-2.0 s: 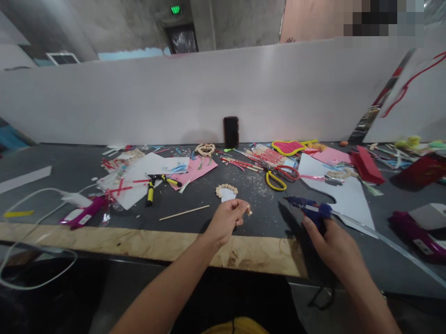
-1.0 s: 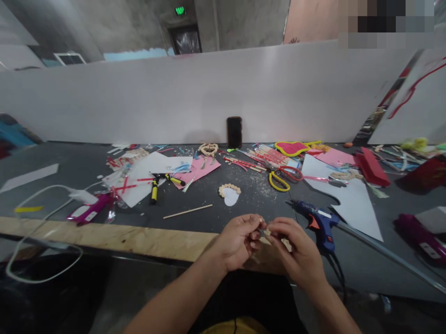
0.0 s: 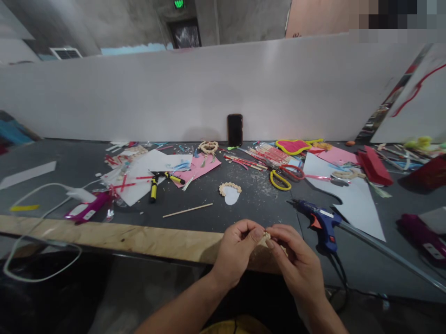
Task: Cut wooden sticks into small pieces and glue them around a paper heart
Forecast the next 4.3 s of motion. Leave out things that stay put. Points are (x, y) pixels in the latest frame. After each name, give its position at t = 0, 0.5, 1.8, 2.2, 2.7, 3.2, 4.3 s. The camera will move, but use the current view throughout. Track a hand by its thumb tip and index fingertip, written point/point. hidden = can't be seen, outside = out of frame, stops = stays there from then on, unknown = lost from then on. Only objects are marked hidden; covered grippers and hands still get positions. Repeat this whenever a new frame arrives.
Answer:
small cluster of wooden stick pieces: (267, 238) (269, 237) (266, 249) (267, 248) (266, 252) stops
left hand: (264, 227)/(264, 234) (265, 231)/(265, 237) (267, 247)/(264, 250) (266, 248)/(264, 248) (266, 250)/(263, 252) (266, 251)/(267, 250) (266, 252)/(265, 256)
right hand: (271, 241)/(266, 234) (273, 242)/(269, 235) (269, 252)/(263, 242) (270, 252)/(265, 243) (268, 254)/(264, 248) stops

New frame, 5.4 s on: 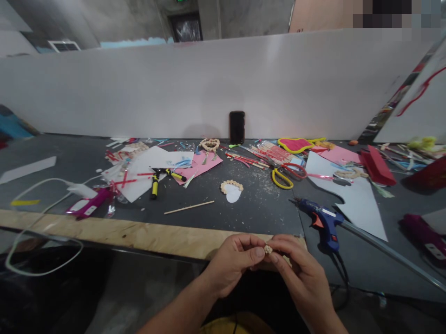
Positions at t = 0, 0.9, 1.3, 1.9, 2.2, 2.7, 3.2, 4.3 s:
small cluster of wooden stick pieces: (268, 250) (268, 248) (268, 251) (265, 251) (265, 253) (265, 253) (265, 252) (269, 269)
left hand: (269, 251)/(269, 252) (265, 249)/(267, 250) (266, 254)/(267, 245) (267, 253)/(260, 231) (268, 257)/(259, 230) (266, 253)/(257, 232) (266, 251)/(256, 231) (269, 267)/(271, 241)
right hand: (272, 253)/(267, 247) (274, 251)/(266, 250) (270, 254)/(264, 248) (269, 256)/(264, 248) (269, 256)/(264, 252) (268, 257)/(263, 254) (269, 257)/(265, 253) (270, 245)/(268, 237)

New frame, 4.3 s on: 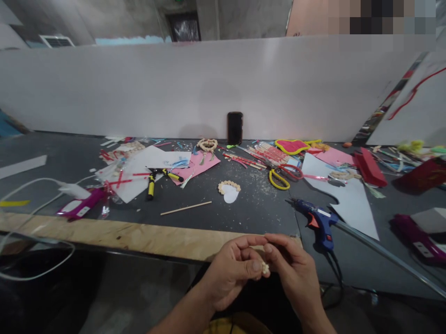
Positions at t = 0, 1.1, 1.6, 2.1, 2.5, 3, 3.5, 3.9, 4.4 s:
small cluster of wooden stick pieces: (266, 269) (240, 245) (246, 250) (255, 263) (256, 258) (254, 255) (241, 244) (216, 225) (209, 199)
left hand: (266, 267)/(268, 241) (239, 242)/(242, 230) (247, 248)/(245, 239) (256, 262)/(253, 247) (255, 255)/(257, 254) (256, 258)/(252, 253) (242, 245)/(242, 242) (216, 226)/(218, 223) (208, 199)/(212, 200)
right hand: (267, 245)/(264, 237) (357, 269)/(349, 292) (283, 279)/(280, 260) (259, 257)/(255, 262) (260, 255)/(256, 258) (263, 253)/(261, 264) (296, 247)/(290, 270) (285, 250)/(289, 272) (257, 237)/(257, 241)

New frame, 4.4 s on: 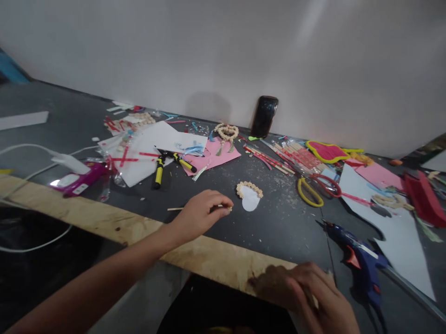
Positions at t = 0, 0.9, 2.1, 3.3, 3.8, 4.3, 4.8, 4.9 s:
small cluster of wooden stick pieces: (229, 209) (239, 197) hidden (237, 193) stops
left hand: (229, 209)/(232, 209) (238, 201)/(237, 202) (224, 187)/(230, 185) stops
right hand: (290, 277)/(288, 280) (254, 209)/(250, 208) (237, 200)/(240, 199) (244, 199)/(247, 200) stops

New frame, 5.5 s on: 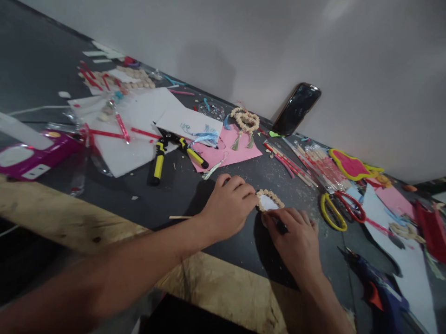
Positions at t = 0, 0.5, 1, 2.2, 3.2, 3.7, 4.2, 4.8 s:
left hand: (248, 204)/(255, 203) (248, 205)/(256, 203) (248, 206)/(256, 205) (249, 206)/(256, 205) (243, 203)/(257, 200) (242, 192)/(256, 187) (248, 197)/(257, 191) (247, 201)/(266, 200)
right hand: (267, 215)/(269, 215) (268, 215)/(269, 215) (268, 214)/(269, 215) (268, 218)/(267, 217) (269, 219)/(268, 218) (327, 253)/(317, 243) (297, 305)/(289, 294) (289, 243)/(283, 237)

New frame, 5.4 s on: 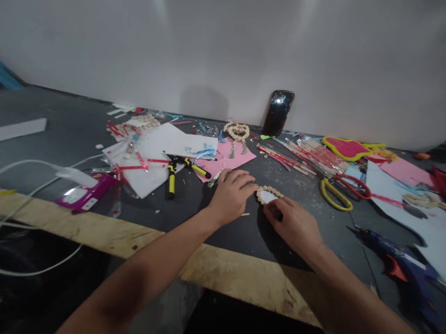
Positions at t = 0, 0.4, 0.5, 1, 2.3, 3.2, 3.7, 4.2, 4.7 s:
white paper heart with wooden border: (269, 197) (270, 203) (271, 203) (272, 204) (273, 218) (273, 217) (272, 229) (273, 233) (274, 235)
left hand: (245, 192)/(258, 188) (254, 197)/(263, 190) (259, 201)/(266, 188) (279, 196)/(280, 176) (278, 211)/(277, 196) (283, 209)/(291, 197) (280, 218)/(285, 203) (267, 213)/(281, 205) (264, 218)/(281, 211)
right hand: (268, 208)/(270, 211) (296, 243)/(295, 242) (309, 259)/(308, 255) (331, 276)/(323, 268) (327, 282)/(318, 273) (328, 282)/(319, 274) (322, 259)/(313, 255) (295, 223)/(289, 222) (288, 221)/(286, 221)

